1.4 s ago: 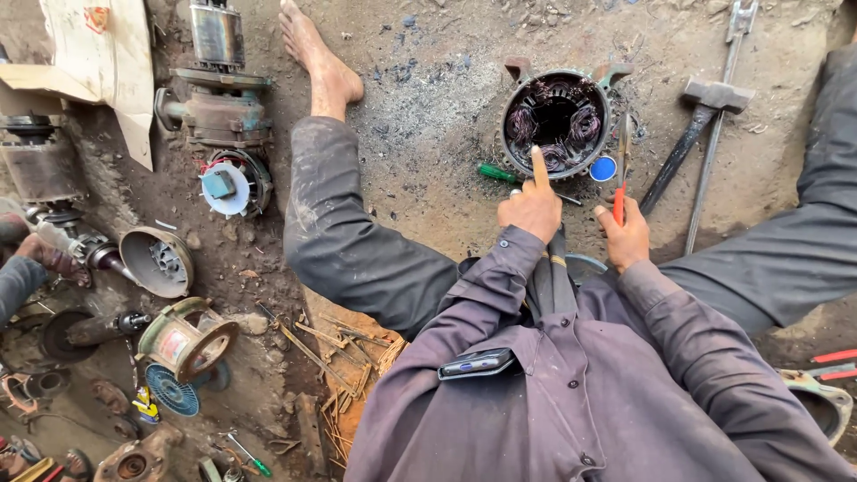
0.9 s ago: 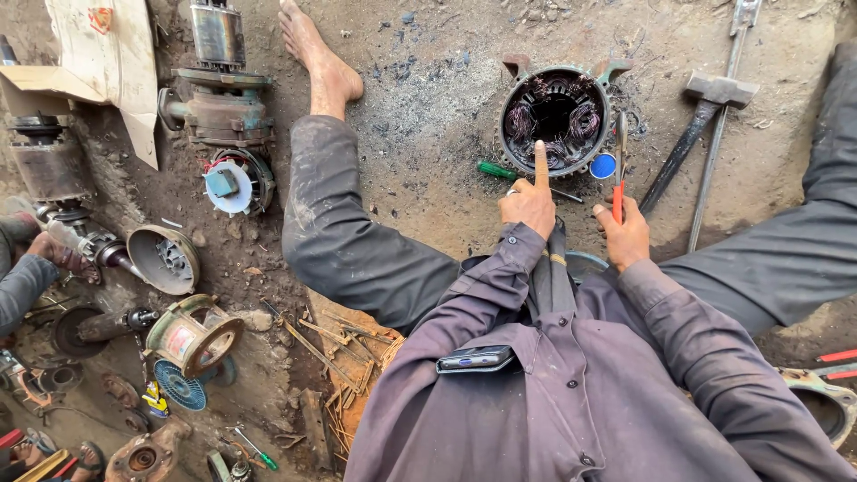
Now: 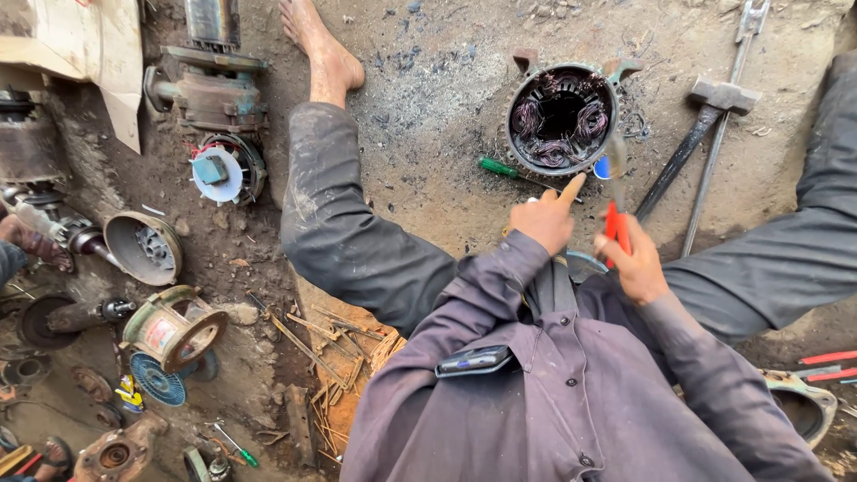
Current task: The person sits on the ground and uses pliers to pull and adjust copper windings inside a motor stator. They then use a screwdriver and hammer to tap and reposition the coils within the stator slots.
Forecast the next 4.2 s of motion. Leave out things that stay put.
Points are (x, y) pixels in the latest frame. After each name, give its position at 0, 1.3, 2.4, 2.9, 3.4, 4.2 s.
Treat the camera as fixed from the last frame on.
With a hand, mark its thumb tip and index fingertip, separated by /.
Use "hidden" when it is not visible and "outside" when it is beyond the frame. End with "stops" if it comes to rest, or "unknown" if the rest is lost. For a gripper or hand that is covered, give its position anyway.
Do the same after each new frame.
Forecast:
red-handled cutting pliers: (615, 204) (597, 202) (591, 203) (596, 195) (607, 190) (613, 176)
left hand: (568, 217)/(578, 178) (583, 196)/(588, 200) (588, 197)/(583, 188) (592, 200)/(588, 194) (600, 193)/(596, 189) (602, 166)/(607, 166)
right hand: (600, 240)/(602, 219) (598, 212)/(574, 233) (606, 220)/(597, 215) (627, 205)/(624, 190) (636, 191)/(625, 181) (621, 158)/(609, 155)

